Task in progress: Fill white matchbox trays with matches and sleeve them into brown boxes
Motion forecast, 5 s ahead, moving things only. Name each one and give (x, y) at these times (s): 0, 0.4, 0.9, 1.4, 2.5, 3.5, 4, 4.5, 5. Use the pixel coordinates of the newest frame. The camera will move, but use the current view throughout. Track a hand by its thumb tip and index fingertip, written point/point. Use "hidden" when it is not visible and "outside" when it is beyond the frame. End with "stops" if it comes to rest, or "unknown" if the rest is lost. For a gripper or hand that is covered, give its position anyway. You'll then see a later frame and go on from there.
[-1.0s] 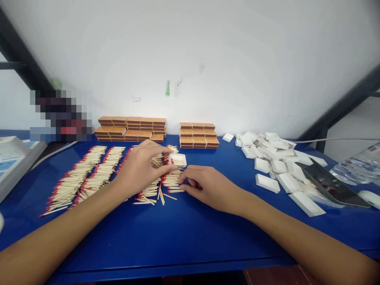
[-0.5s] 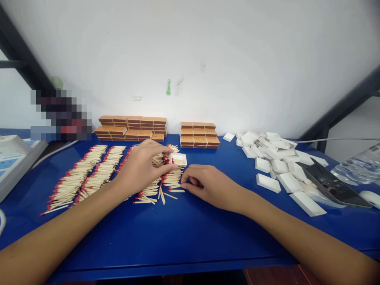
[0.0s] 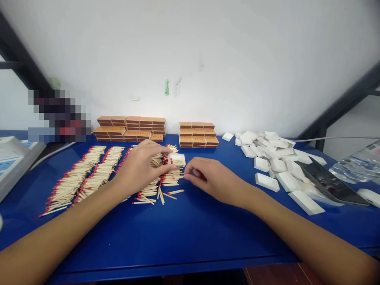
white matchbox tray: (177, 160) (182, 166) (178, 159) (177, 161) (179, 160) (178, 158) (176, 158) (184, 166) (178, 157)
red-tipped match: (179, 177) (183, 163) hidden hidden hidden hidden hidden hidden hidden
red-tipped match: (176, 192) (176, 192) (175, 192) (181, 168) hidden hidden hidden hidden hidden
red-tipped match: (169, 196) (169, 196) (169, 196) (169, 196) hidden (177, 187) (178, 184) (184, 184) (182, 185)
red-tipped match: (161, 196) (161, 196) (161, 196) (161, 196) (165, 191) (171, 191) stops
left hand: (176, 167)/(172, 154) (181, 174)/(180, 158) (176, 165)/(173, 152) (177, 168)/(173, 155) (179, 164)/(173, 154) (177, 165)/(172, 153) (176, 165)/(171, 152) (183, 174)/(180, 158) (179, 163)/(172, 152)
right hand: (188, 176)/(189, 179) (192, 165)/(193, 167) (183, 187)/(184, 185) (190, 169)/(192, 172) (167, 196)/(172, 196) (186, 189)/(188, 191) (187, 182)/(190, 185) (190, 164)/(191, 167) (188, 182)/(192, 186)

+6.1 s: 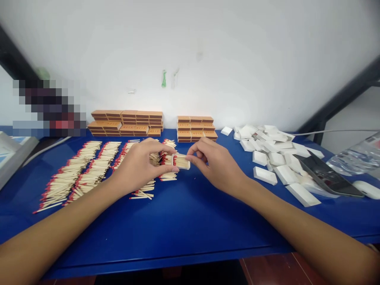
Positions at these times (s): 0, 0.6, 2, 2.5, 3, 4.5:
white matchbox tray: (181, 162) (174, 150) (179, 159) (178, 159) (179, 160) (178, 156)
red-tipped match: hidden (168, 181) (180, 159) (180, 158) (180, 157) hidden
left hand: (181, 168)/(176, 154) (176, 156)/(168, 145) (178, 168)/(175, 152) (178, 167)/(175, 151) (178, 168)/(176, 153) (178, 163)/(172, 148)
right hand: (189, 156)/(191, 159) (177, 181)/(174, 183) (188, 158)/(189, 160) stops

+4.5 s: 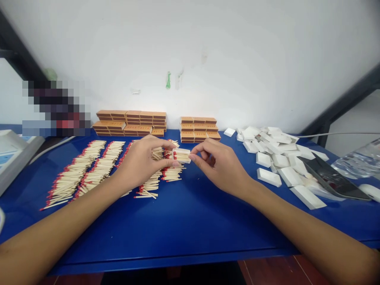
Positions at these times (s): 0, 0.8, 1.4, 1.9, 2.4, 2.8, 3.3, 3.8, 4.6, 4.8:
red-tipped match: hidden (170, 182) (171, 183) (182, 161) hidden hidden hidden hidden hidden hidden
red-tipped match: hidden hidden hidden hidden hidden (167, 185) (166, 184) (166, 185) (148, 212) (148, 212)
left hand: (182, 163)/(176, 148) (178, 159)/(172, 147) (178, 159)/(172, 147) (179, 165)/(177, 150) (180, 155)/(170, 146) (180, 156)/(171, 146) (177, 159)/(172, 148) stops
right hand: (191, 158)/(192, 160) (178, 183)/(182, 183) (178, 181)/(180, 183) (189, 160)/(190, 162) (178, 179)/(176, 180) (178, 182)/(177, 183) (175, 186)/(177, 187) (178, 187)/(179, 189) (178, 185)/(177, 185) (179, 183)/(179, 186)

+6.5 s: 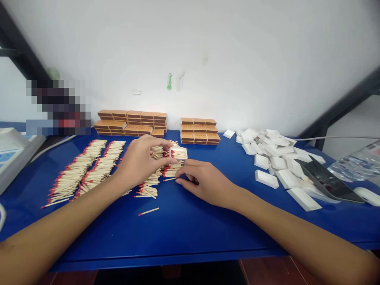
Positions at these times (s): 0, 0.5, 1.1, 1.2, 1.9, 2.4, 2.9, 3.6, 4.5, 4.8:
red-tipped match: (170, 179) (170, 179) (170, 184) (171, 184) (182, 158) hidden hidden hidden hidden hidden
red-tipped match: hidden hidden hidden hidden hidden (171, 181) (172, 188) (176, 173) hidden hidden
left hand: (178, 159)/(172, 148) (176, 160)/(172, 148) (177, 159)/(173, 148) (177, 160)/(173, 148) (182, 166)/(178, 151) (177, 159)/(171, 147) (177, 160)/(171, 149) (177, 163)/(173, 151) (181, 160)/(173, 151) (182, 160)/(173, 150)
right hand: (180, 180)/(178, 182) (179, 180)/(177, 183) (179, 182)/(178, 185) (179, 182)/(179, 185) (190, 159)/(189, 161) (180, 181)/(179, 182) (180, 186)/(180, 188) (183, 172)/(185, 174) (181, 180)/(181, 182) (179, 182)/(178, 182)

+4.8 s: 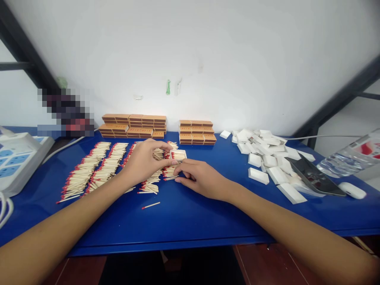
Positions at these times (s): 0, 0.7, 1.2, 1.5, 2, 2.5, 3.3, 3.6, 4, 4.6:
white matchbox tray: (178, 154) (181, 160) (180, 157) (178, 153) (178, 154) (179, 154) (183, 162) (182, 159) (180, 157) (182, 162)
red-tipped match: (170, 178) (181, 156) hidden hidden hidden hidden hidden hidden hidden hidden
red-tipped match: hidden hidden hidden (170, 176) (171, 180) (171, 179) (183, 156) (182, 155) hidden hidden
left hand: (181, 159)/(172, 151) (180, 167)/(177, 155) (179, 163)/(174, 152) (177, 160)/(172, 149) (177, 161)/(173, 150) (177, 161)/(173, 150) (181, 169)/(179, 156) (182, 166)/(177, 155) (180, 163)/(175, 153) (182, 169)/(179, 157)
right hand: (178, 179)/(177, 179) (189, 157)/(190, 160) (183, 167)/(183, 170) (179, 178)/(177, 180) (177, 178)/(174, 180) (177, 178)/(172, 180) (187, 157)/(188, 159) (188, 157)/(188, 159) (186, 160)/(184, 159) (187, 161)/(189, 164)

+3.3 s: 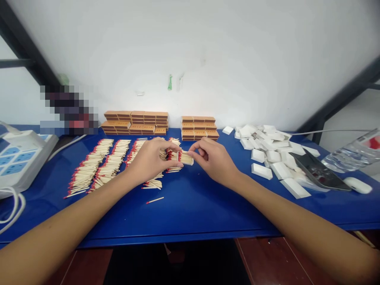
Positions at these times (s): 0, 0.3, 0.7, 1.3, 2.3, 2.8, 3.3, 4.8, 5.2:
white matchbox tray: (186, 158) (185, 155) (182, 153) (185, 158) (181, 149) (181, 149) (180, 149) (179, 146) (187, 160)
left hand: (184, 165)/(181, 152) (184, 162)/(180, 151) (183, 159)/(177, 149) (185, 165)/(182, 153) (180, 155)/(174, 145) (179, 155)/(175, 145) (178, 155)/(174, 145) (181, 152)/(172, 145) (185, 166)/(182, 155)
right hand: (190, 153)/(191, 155) (191, 153)/(191, 155) (189, 156)/(187, 155) (189, 157)/(192, 160) (182, 173)/(183, 175) (184, 171)/(186, 173) (180, 174)/(181, 175) (191, 154)/(194, 157) (170, 127)/(175, 133)

